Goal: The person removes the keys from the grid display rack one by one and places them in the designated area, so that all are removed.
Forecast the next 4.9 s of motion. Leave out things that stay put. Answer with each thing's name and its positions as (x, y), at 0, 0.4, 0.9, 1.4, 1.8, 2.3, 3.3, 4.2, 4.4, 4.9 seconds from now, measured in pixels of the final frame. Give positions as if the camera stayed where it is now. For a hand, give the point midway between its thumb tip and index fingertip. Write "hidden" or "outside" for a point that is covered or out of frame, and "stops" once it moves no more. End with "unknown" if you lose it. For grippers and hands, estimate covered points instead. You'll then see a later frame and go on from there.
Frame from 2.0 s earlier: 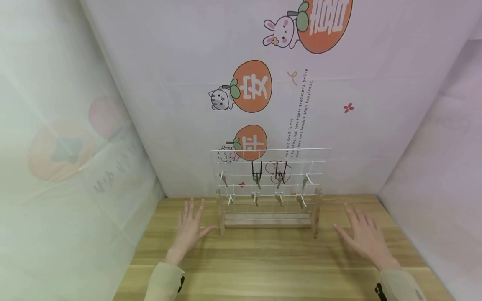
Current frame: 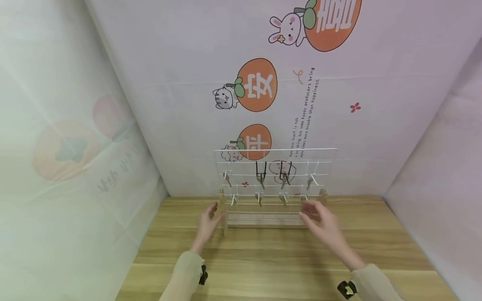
right hand: (306, 210) (291, 208) (277, 203) (263, 199) (253, 195) (246, 190) (234, 177) stops

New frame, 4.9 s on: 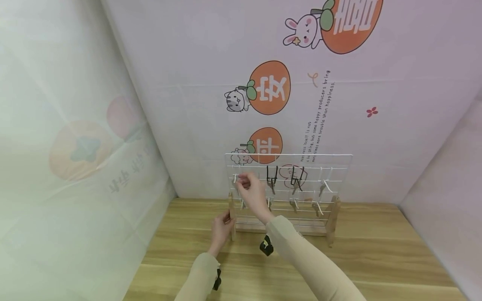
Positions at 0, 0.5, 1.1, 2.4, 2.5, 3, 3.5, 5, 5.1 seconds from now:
silver key: (237, 186) (236, 188) (235, 190) (254, 237) (255, 243) (257, 265) (256, 273) (254, 277) (254, 277)
right hand: (242, 180) (240, 184) (241, 185) (262, 232) (263, 238) (264, 260) (262, 268) (263, 273) (263, 273)

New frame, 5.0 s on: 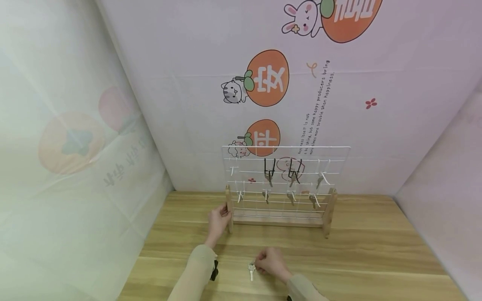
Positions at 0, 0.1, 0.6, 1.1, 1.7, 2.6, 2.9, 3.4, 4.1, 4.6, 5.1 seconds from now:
right hand: (260, 265) (260, 265) (261, 265) (266, 252) (273, 221) (277, 184) (277, 180) stops

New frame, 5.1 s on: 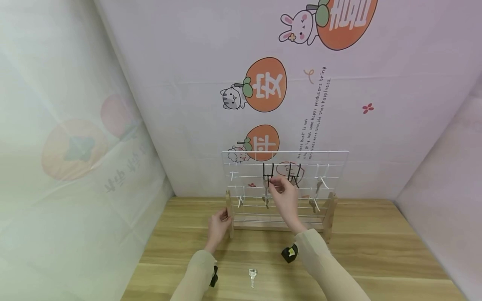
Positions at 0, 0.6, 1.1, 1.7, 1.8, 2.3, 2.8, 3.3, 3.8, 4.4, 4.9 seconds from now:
silver key: (267, 186) (267, 191) (265, 194) (264, 198) (264, 204) (263, 228) (266, 259) (265, 272) (264, 274) stops
right hand: (274, 183) (273, 186) (274, 189) (273, 196) (273, 201) (272, 224) (274, 252) (273, 266) (273, 270) stops

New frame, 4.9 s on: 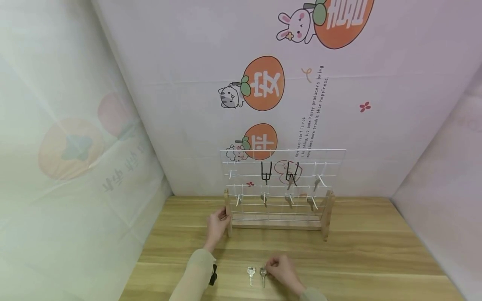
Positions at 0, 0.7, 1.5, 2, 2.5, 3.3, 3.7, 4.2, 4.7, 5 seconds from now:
right hand: (271, 269) (271, 270) (276, 265) (285, 243) (297, 209) (300, 182) stops

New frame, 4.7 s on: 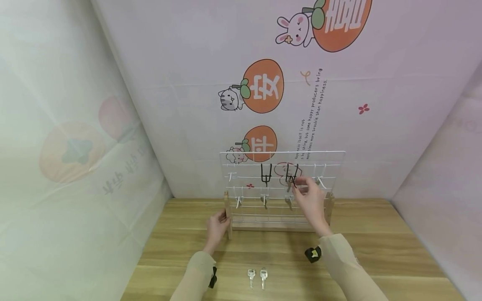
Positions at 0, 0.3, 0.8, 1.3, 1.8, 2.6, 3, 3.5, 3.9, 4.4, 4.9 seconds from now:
silver key: (290, 185) (289, 184) (288, 184) (289, 186) (291, 190) (292, 195) (291, 196) (286, 217) (284, 242) (280, 265) (278, 274)
right hand: (299, 183) (298, 182) (298, 182) (298, 183) (300, 188) (302, 192) (301, 195) (295, 215) (291, 238) (287, 261) (283, 269)

